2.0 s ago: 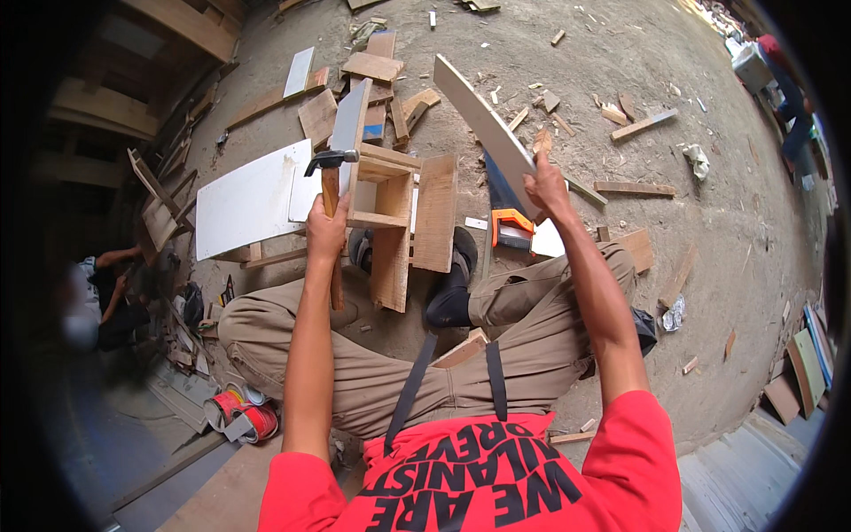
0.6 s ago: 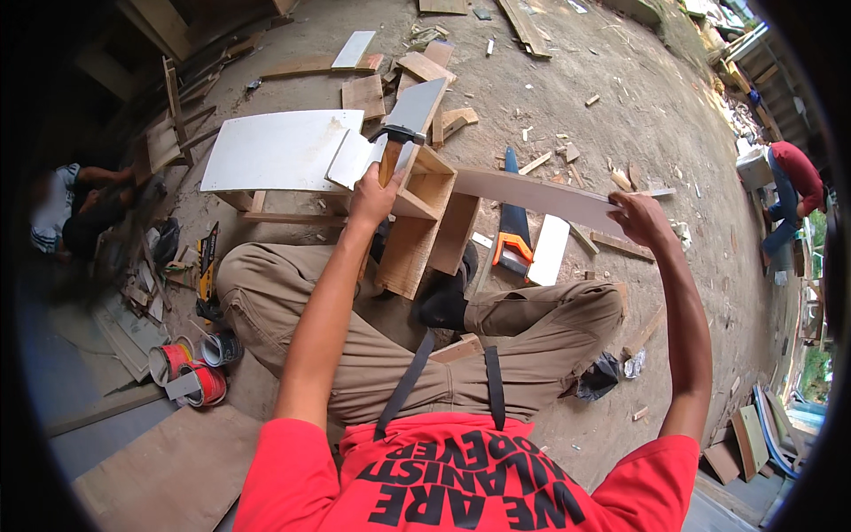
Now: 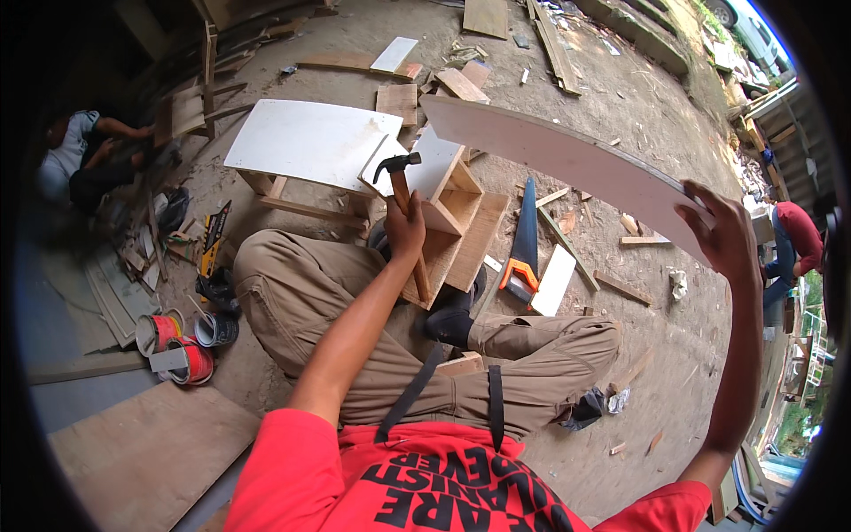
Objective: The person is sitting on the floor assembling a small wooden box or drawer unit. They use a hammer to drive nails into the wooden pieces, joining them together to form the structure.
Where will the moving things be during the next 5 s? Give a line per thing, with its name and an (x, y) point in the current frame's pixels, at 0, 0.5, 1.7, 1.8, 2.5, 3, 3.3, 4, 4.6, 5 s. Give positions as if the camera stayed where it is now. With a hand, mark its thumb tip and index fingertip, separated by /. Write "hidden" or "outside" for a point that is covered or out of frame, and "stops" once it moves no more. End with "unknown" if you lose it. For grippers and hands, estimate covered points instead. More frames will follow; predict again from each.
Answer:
claw hammer with wooden handle: (406, 210) (414, 211) (403, 210) (401, 209) (397, 213) (422, 202) (428, 201) (567, 255) (568, 275) (568, 275)
long white board: (574, 162) (519, 138) (565, 243) stops
left hand: (415, 193)/(408, 206) (425, 194)/(413, 202) (422, 190)/(412, 199) (419, 191)/(409, 200) (414, 195)/(403, 205) (427, 171)/(431, 164) (423, 172)/(432, 163) (441, 203)/(442, 166) (430, 179)/(438, 174) (347, 157)/(361, 158)
right hand: (685, 208)/(687, 183) (620, 144)/(610, 127) (565, 272)/(572, 282) (562, 273)/(570, 282) (441, 193)/(449, 195) (443, 214)/(440, 210) (437, 240)/(433, 234) (554, 258)/(551, 275) (462, 167)/(467, 171) (491, 169)/(501, 164)

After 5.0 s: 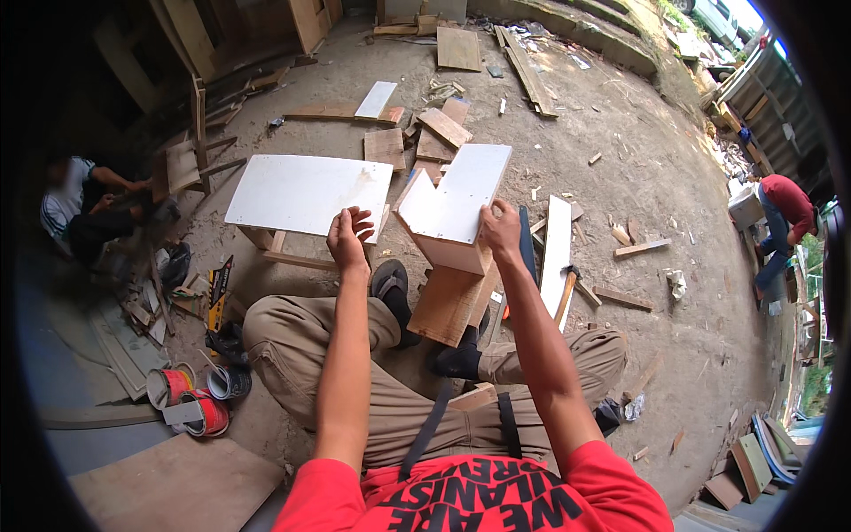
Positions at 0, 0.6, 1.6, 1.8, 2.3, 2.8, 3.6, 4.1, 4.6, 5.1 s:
partly built wooden box unit with white panels: (452, 239) (474, 211) (486, 191) stops
wide brown plywood piece: (384, 148) (384, 148) (384, 148) (384, 148) (378, 144) (385, 121) (382, 105) (421, 81) (540, 136) (525, 155)
left hand: (345, 209)/(358, 208) (370, 142)/(378, 146) (377, 165)/(372, 167) (373, 164)/(373, 170) (371, 167)/(371, 173) (373, 164)/(372, 171) (376, 163)/(376, 169) (375, 165)/(374, 171) stops
right hand: (483, 205)/(492, 199) (506, 172)/(510, 173) (416, 145)/(419, 151) (398, 155)/(407, 163) (388, 165)/(397, 167) (392, 181)/(403, 186) (393, 133)/(396, 125) (457, 135)/(447, 125) (567, 156)/(573, 148) (549, 171)/(558, 164)

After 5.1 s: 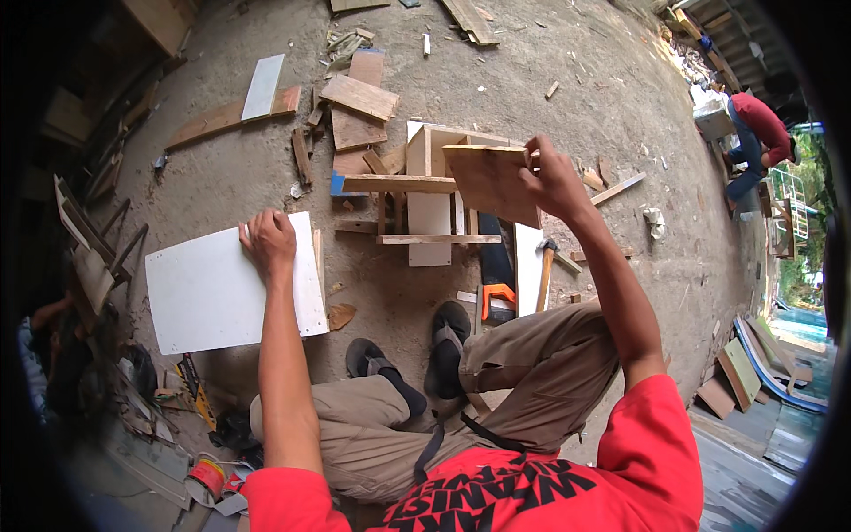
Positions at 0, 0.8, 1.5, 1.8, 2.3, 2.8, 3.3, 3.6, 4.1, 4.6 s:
wide brown plywood piece: (492, 182) (505, 205) (489, 123) (446, 97) (463, 104) (422, 74) (299, 165) stops
narrow light-brown plywood piece: (359, 97) (359, 97) (359, 97) (359, 97) (359, 97) (359, 97) (359, 97) (367, 102) (388, 76) (468, 103)
right hand: (520, 170)/(531, 156) (522, 175)/(537, 165) (512, 126)/(513, 111) (461, 90)/(454, 79) (468, 83)/(474, 78) (439, 66)/(453, 64) (341, 135)/(369, 123) (395, 106)/(404, 111) (410, 86)/(424, 81) (485, 118)/(502, 116)

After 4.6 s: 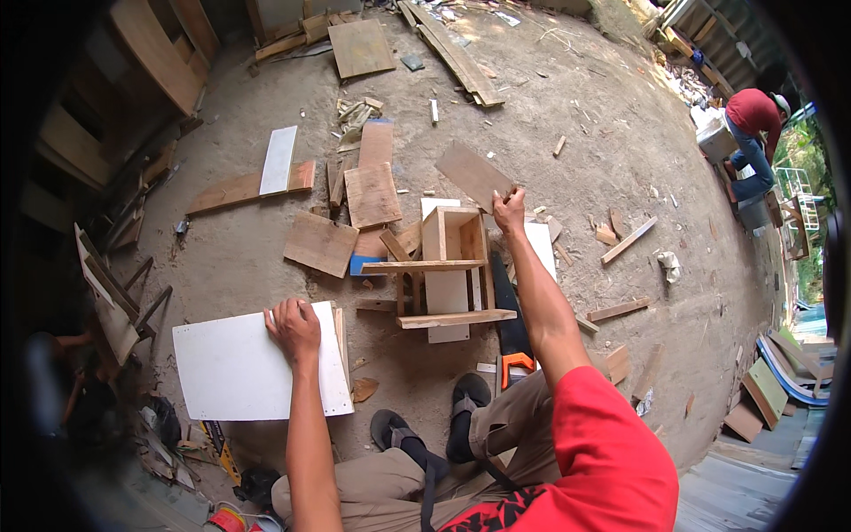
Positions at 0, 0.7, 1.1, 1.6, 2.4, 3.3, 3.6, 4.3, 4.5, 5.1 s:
partly built wooden box unit with white panels: (445, 270) (440, 263) (441, 297) (462, 346) (466, 355) (472, 375) (483, 379) (491, 374) (494, 375) (504, 369)
narrow light-brown plywood piece: (476, 178) (513, 221) (578, 351) (583, 377) (539, 383) (552, 375) (575, 384) (540, 390) (540, 380) (554, 411)
left hand: (302, 304)/(301, 306) (430, 246)/(409, 232) (428, 307)/(420, 310) (465, 379)/(429, 351) (460, 389)/(447, 356) (483, 413)/(456, 370) (488, 411)/(459, 370) (493, 412)/(491, 377) stops
right hand: (494, 191)/(511, 187) (529, 248)/(537, 242) (581, 388)/(592, 371) (560, 407)/(584, 394) (527, 408)/(549, 390) (545, 403)/(562, 370) (575, 403)/(577, 382) (555, 410)/(537, 407) (555, 400)/(537, 402) (527, 438)/(553, 416)

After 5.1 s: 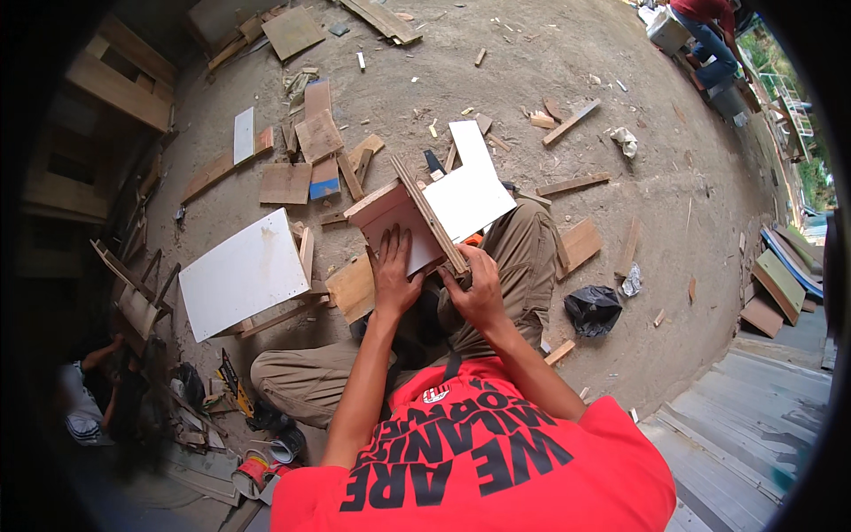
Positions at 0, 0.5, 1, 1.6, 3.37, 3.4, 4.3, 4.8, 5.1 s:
partly built wooden box unit with white panels: (428, 226) (448, 217) (434, 221) (408, 235) (410, 259) (410, 259) (404, 250) stops
narrow light-brown plywood piece: (429, 217) (429, 224) (449, 239) (450, 234) (481, 224) (481, 224) (344, 303) (344, 309) (348, 314)
left hand: (423, 268)/(407, 230) (424, 273)/(404, 237) (421, 276)/(407, 237) (434, 268)/(413, 233) (401, 247)/(377, 222) (400, 249)/(375, 225) (286, 324)/(317, 266) (286, 322)/(314, 271) (295, 322)/(319, 290)
right hand: (446, 274)/(461, 244) (459, 285)/(462, 255) (482, 289)/(484, 261) (478, 284)/(480, 260) (529, 263)/(520, 247) (529, 263)/(520, 246) (459, 303)/(439, 257) (435, 291)/(428, 274) (393, 290)/(388, 278)

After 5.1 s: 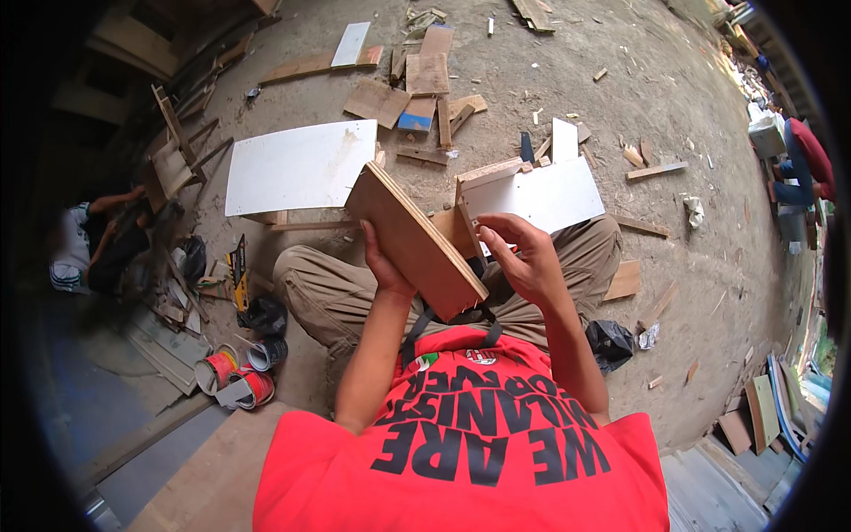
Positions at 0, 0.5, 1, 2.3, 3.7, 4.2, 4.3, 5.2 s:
partly built wooden box unit with white panels: (519, 199) (519, 199) (519, 199) (471, 117) (462, 88) stops
narrow light-brown plywood piece: (416, 241) (423, 246) (437, 240) (362, 248) (460, 225) (500, 236) (500, 233) (451, 266)
left hand: (359, 226)/(397, 205) (379, 221)/(416, 210) (392, 214)/(428, 205) (320, 254)/(338, 235) (449, 198)/(468, 207) (497, 216)/(505, 218) (497, 213)/(503, 213) (439, 253)/(446, 241)
right hand: (486, 233)/(482, 222) (441, 228)/(440, 232) (474, 208)/(468, 223) (474, 85)/(488, 85) (540, 205)/(547, 203) (565, 259)/(566, 267) (550, 261)/(558, 263) (568, 232)/(569, 242)

